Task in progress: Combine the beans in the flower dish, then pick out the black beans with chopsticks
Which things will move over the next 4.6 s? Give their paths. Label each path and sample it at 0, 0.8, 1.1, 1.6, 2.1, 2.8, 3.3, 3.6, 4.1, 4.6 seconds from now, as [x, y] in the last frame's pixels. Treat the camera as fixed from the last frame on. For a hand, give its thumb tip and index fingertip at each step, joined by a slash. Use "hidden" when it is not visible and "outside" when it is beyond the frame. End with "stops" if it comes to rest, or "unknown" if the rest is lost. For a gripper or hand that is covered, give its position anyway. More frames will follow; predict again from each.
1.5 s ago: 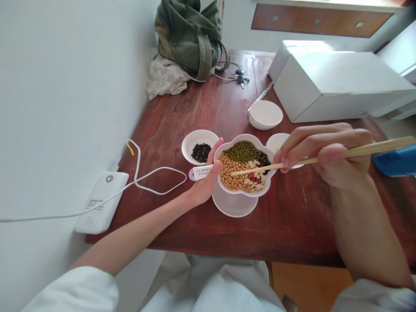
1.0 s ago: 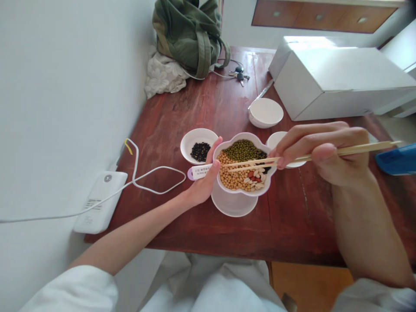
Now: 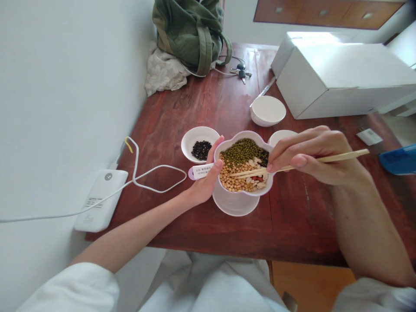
pair of wooden chopsticks: [298, 165] [297, 163] [299, 162] [303, 154] [296, 152] [295, 159] [295, 160] [295, 160] [293, 160] [301, 161]
right hand: [289, 166]/[272, 175] [292, 161]/[277, 173] [295, 157]/[281, 173] [302, 140]/[284, 160] [280, 143]/[276, 156] [274, 152]/[271, 165] [277, 157]/[272, 168] [278, 159]/[275, 168] [280, 159]/[275, 168] [282, 161]/[279, 171]

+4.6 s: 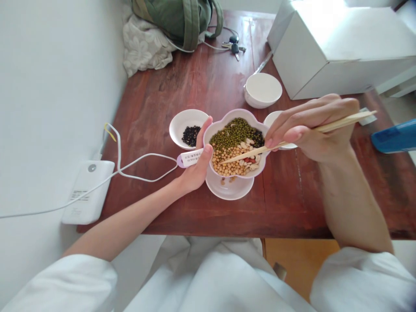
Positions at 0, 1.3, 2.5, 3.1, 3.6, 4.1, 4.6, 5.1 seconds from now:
pair of wooden chopsticks: [296, 138] [297, 136] [293, 134] [294, 135] [309, 130] [300, 132] [300, 133] [296, 135]
right hand: [276, 140]/[272, 151] [279, 135]/[273, 148] [275, 127]/[269, 147] [279, 122]/[271, 145] [303, 110]/[284, 139] [286, 114]/[273, 142] stops

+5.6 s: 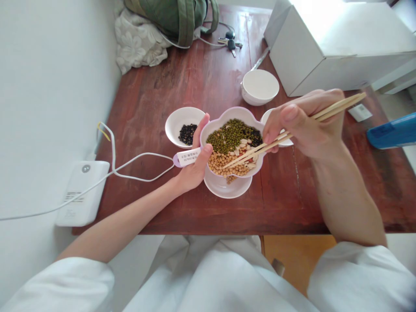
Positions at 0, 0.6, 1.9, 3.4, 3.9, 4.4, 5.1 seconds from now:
pair of wooden chopsticks: [292, 132] [298, 127] [286, 133] [305, 125] [318, 121] [303, 126] [296, 129]
left hand: [211, 144]/[221, 128] [209, 145]/[220, 128] [210, 144]/[220, 128] [211, 144]/[215, 120] [210, 144]/[218, 122] [208, 143]/[218, 125] [208, 143]/[213, 121]
right hand: [286, 110]/[270, 139] [288, 104]/[273, 135] [281, 110]/[267, 137] [289, 102]/[272, 133] [335, 88]/[292, 124] [311, 109]/[276, 135] [293, 116]/[269, 139]

